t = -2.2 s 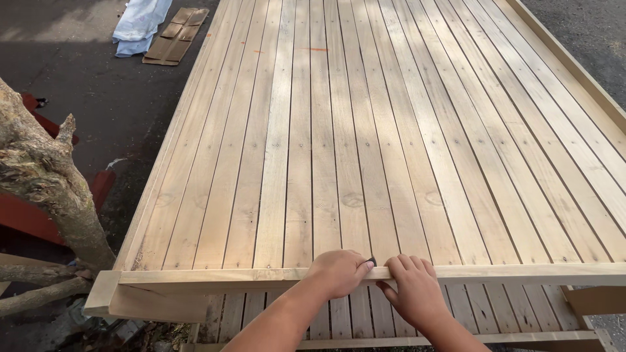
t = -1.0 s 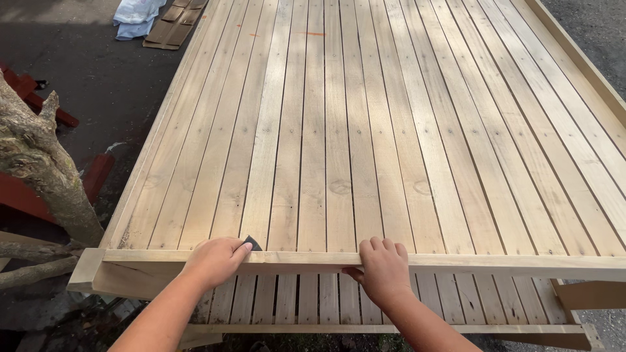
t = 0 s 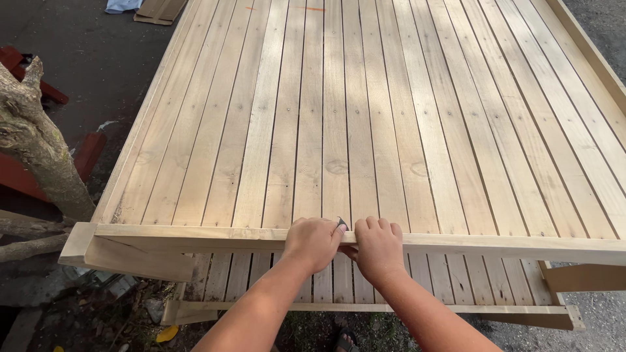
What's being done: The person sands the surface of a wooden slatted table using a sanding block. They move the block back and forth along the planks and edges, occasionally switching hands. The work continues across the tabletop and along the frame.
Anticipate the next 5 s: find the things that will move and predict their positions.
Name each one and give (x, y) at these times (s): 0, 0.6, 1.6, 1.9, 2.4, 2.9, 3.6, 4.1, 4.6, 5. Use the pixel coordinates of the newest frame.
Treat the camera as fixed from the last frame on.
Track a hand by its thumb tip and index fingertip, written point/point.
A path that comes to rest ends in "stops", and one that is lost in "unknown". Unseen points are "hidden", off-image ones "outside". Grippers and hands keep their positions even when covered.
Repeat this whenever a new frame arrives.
yellow-backed sandpaper piece: (340, 224) (240, 215) (231, 224) (284, 233) (267, 241) (378, 233) (512, 250) (316, 243) (336, 244) (473, 255)
left hand: (336, 226)/(328, 239) (247, 218)/(247, 203) (240, 244)/(248, 221) (278, 253)/(300, 232) (262, 254)/(277, 221) (441, 260)/(448, 227) (524, 265)/(522, 235) (323, 250)/(351, 213) (341, 253)/(362, 208) (469, 269)/(483, 223)
right hand: (345, 249)/(360, 234) (346, 249)/(365, 237) (286, 247)/(297, 235) (328, 254)/(345, 226) (371, 266)/(366, 266) (465, 306)/(460, 302) (504, 298)/(513, 283) (399, 249)/(445, 247) (427, 258)/(450, 238) (512, 256)/(525, 239)

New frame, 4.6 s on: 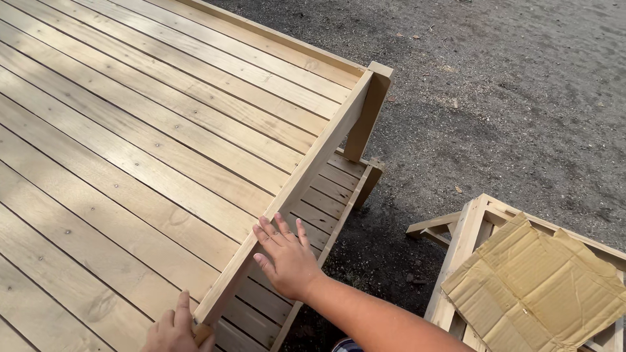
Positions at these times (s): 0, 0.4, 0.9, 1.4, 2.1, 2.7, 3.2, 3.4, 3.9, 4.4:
yellow-backed sandpaper piece: (199, 330) (283, 213) (330, 143) (314, 154) (337, 99) (352, 97) (363, 94) (368, 94) (298, 179) outside
left hand: (212, 329)/(185, 279) (290, 225)/(265, 188) (335, 154)/(312, 120) (327, 169)/(319, 137) (363, 95)/(363, 89) (361, 96)/(360, 90) (368, 88)/(367, 78) (361, 106)/(360, 89) (300, 191)/(291, 166) outside/(157, 340)
right hand: (257, 257)/(256, 225) (298, 189)/(294, 169) (351, 102)/(357, 83) (367, 116)/(369, 81) (368, 116)/(366, 89) (369, 114)/(367, 87) (366, 109)/(370, 80) (367, 105)/(371, 72) (269, 139)/(268, 115) (210, 264)/(189, 227)

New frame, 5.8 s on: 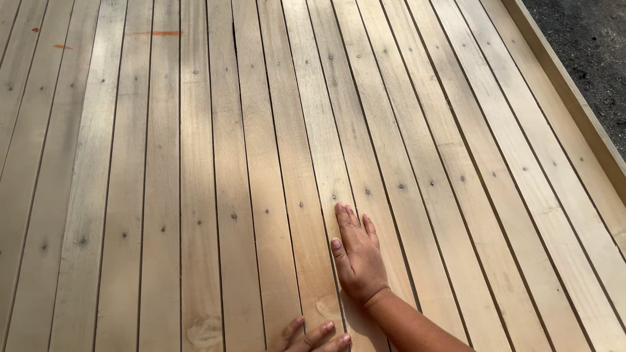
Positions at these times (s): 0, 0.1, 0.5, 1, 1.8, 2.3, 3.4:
yellow-backed sandpaper piece: hidden hidden (284, 128) (243, 184) (139, 329) (147, 339) (147, 339)
left hand: (341, 330)/(349, 306) (340, 339)/(351, 315) (292, 135)/(299, 115) outside/(319, 344) (241, 300)/(239, 255) (210, 236)/(150, 157) (225, 283)/(149, 172)
right hand: (333, 237)/(341, 202) (336, 239)/(341, 203) (336, 246)/(350, 205) (333, 231)/(343, 196) (285, 260)/(304, 218) (236, 231)/(282, 155) (223, 237)/(282, 154)

